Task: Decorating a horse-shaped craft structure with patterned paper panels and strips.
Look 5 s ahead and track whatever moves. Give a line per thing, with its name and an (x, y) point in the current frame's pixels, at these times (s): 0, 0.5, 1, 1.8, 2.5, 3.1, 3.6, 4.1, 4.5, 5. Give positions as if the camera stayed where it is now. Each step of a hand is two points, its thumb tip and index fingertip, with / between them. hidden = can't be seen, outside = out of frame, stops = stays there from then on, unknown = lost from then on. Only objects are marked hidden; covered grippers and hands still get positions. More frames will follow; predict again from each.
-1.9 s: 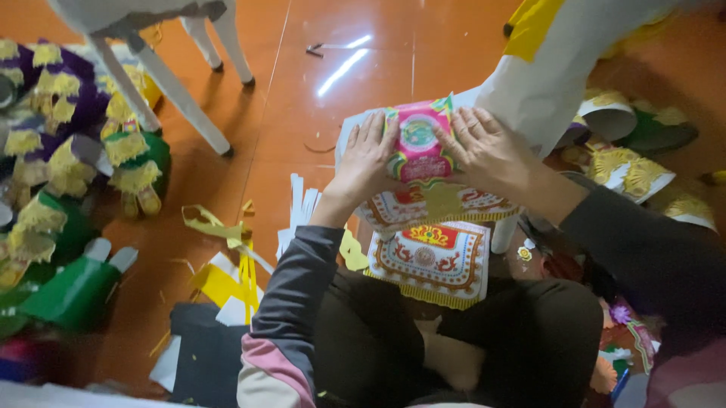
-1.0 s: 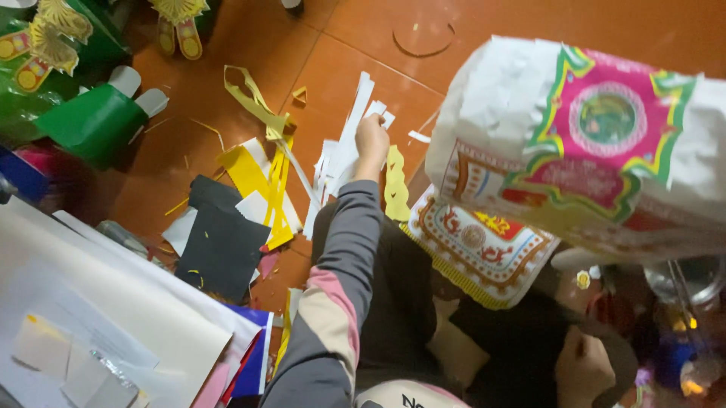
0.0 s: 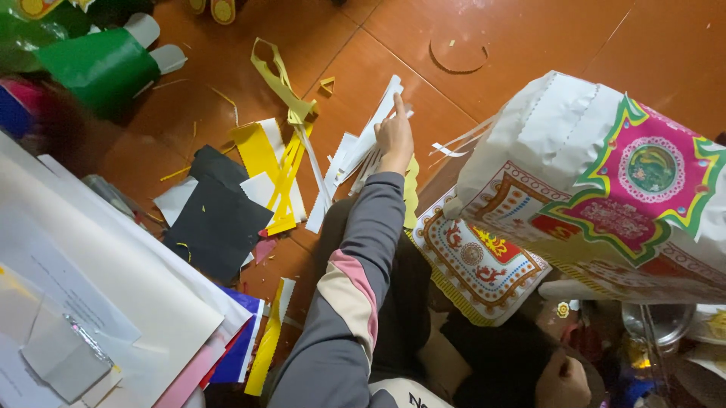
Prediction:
white paper horse with yellow mane: (641, 204) (641, 204) (641, 204) (641, 204) outside outside outside outside (693, 217) (693, 217)
left hand: (401, 116)/(399, 92) (445, 148)/(428, 156) (405, 131)/(406, 117) outside unknown
right hand: (564, 352)/(557, 363) (558, 348)/(557, 363) (557, 345)/(553, 358) outside unknown

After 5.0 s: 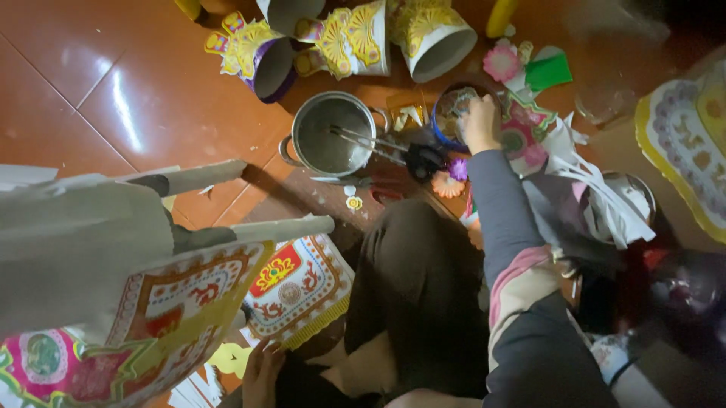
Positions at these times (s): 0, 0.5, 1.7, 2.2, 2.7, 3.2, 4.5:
white paper horse with yellow mane: (102, 272) (102, 272) (102, 272) (102, 272) (102, 272) (19, 318) outside
left hand: (268, 349)/(268, 338) (272, 345)/(274, 335) (275, 352)/(274, 332) (278, 338)/(266, 322) (179, 394)/outside unknown
right hand: (469, 111)/(472, 110) (474, 110)/(474, 112) (312, 165)/(311, 163) (302, 223)/(283, 205) (227, 342)/(201, 316) outside (179, 50)/(159, 23)

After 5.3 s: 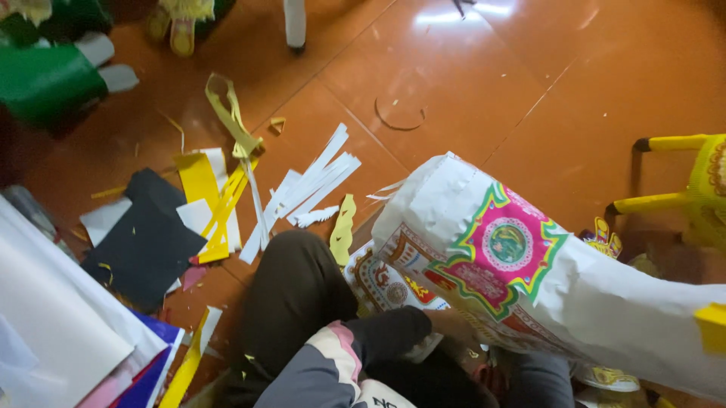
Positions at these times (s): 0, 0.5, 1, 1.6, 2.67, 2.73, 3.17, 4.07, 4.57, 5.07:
white paper horse with yellow mane: (556, 278) (653, 222) (611, 196) (604, 167) outside outside (719, 250) (616, 232) stops
left hand: (476, 320)/(482, 291) (448, 260)/(465, 238) (454, 236)/(460, 215) (420, 246)/(421, 210) (668, 279)/outside (659, 273)/outside (658, 262)/outside (388, 254)/(389, 247) (379, 254)/(375, 250) (462, 378)/(452, 370)
right hand: (559, 284)/(557, 271) (549, 280)/(571, 285) (522, 285)/(544, 286) (586, 313)/(609, 302) outside outside outside outside outside outside

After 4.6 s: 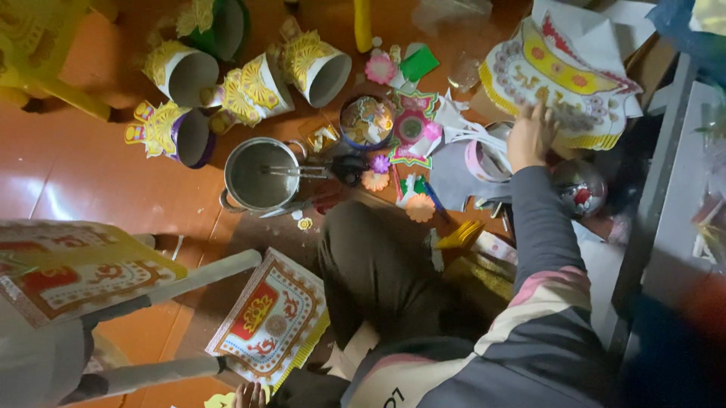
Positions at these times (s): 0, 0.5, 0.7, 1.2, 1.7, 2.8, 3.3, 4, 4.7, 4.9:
curved fringed paper panel with yellow floral band: (556, 91) (328, 195) (271, 234) (348, 272) (345, 288) (268, 341) (262, 338) (259, 343) (259, 344) (252, 349)
thin dark glue stick: (295, 169) (295, 169) (295, 169) (295, 169) (295, 169) (295, 169) (271, 169) (281, 228) (265, 265) (264, 293)
left hand: (241, 387)/(246, 379) (284, 337)/(294, 324) (321, 315)/(307, 276) (339, 292)/(309, 282) (321, 315)/(298, 298) (268, 371)/(261, 372) (264, 368)/(255, 370) (264, 382)/(234, 377) (267, 377)/(239, 374) (260, 381)/(227, 384)
right hand: (526, 119)/(528, 104) (342, 218)/(357, 225) (322, 249)/(329, 236) (395, 289)/(403, 293) (366, 218)/(356, 191) (257, 261)/(253, 262) (285, 175)/(287, 175) (295, 237)/(293, 237) (291, 261)/(286, 259) (283, 288)/(280, 283)

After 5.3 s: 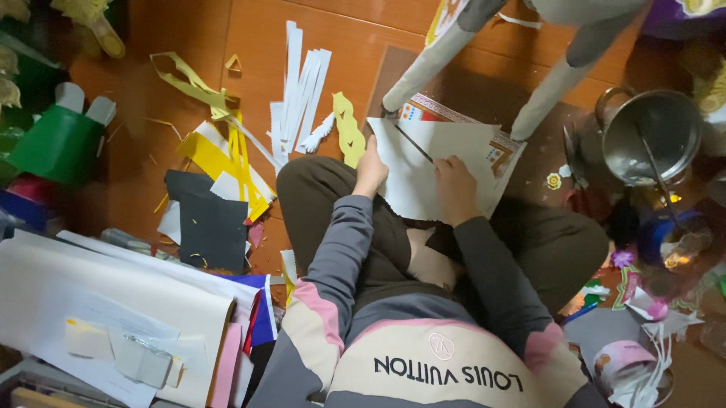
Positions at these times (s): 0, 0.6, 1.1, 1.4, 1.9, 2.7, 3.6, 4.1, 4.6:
curved fringed paper panel with yellow floral band: (437, 167) (434, 166) (437, 163) (433, 166) (433, 165) (442, 169) (467, 204) (515, 245) (540, 204)
thin dark glue stick: (414, 143) (397, 150) (399, 199) (472, 186) (516, 146) (657, 171) (666, 170) stops
left hand: (380, 166)/(373, 135) (379, 163)/(382, 154) (383, 153)/(374, 154) (380, 158)/(380, 155) (381, 157)/(383, 158) (394, 153)/(392, 147) (434, 168)/(434, 155) (488, 117)/(501, 111) (467, 83)/(471, 92)
right hand: (438, 162)/(438, 163) (417, 176)/(420, 176) (418, 227)/(417, 219) (505, 219)/(501, 212) (533, 174)/(532, 169) (667, 208)/(661, 214) (488, 173)/(494, 164) (603, 244)/(615, 231) (706, 194)/(709, 191)

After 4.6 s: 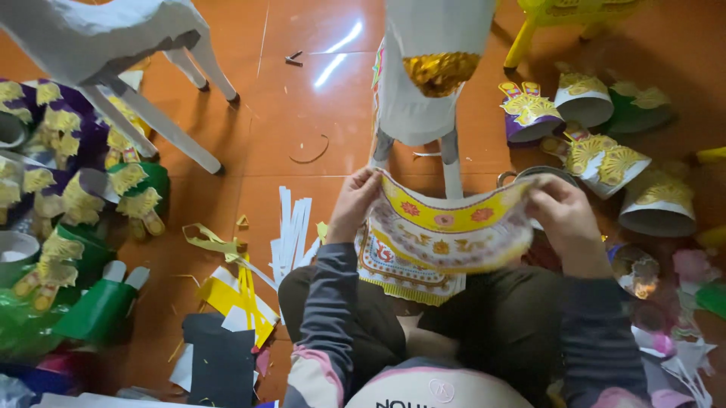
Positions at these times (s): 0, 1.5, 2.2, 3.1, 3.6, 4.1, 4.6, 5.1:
white paper horse with yellow mane: (420, 79) (420, 79) (420, 79) (398, 94) (394, 106) (422, 94) (420, 104) (426, 93)
curved fringed paper panel with yellow floral band: (449, 229) (425, 152) (419, 154) (438, 158) (415, 164) (421, 152) (402, 154) (392, 149)
left hand: (380, 174)/(384, 178) (372, 88)/(380, 91) (368, 96)/(366, 82) (325, 115)/(330, 114) (326, 140)/(335, 142) (386, 165)/(381, 145) (363, 176)/(357, 170) (361, 169)/(360, 175)
right hand: (529, 193)/(528, 191) (465, 94)/(465, 98) (464, 86)/(464, 91) (459, 87)/(461, 73) (474, 99)/(478, 88) (457, 143)/(464, 132) (414, 202)/(413, 201) (380, 190)/(380, 186)

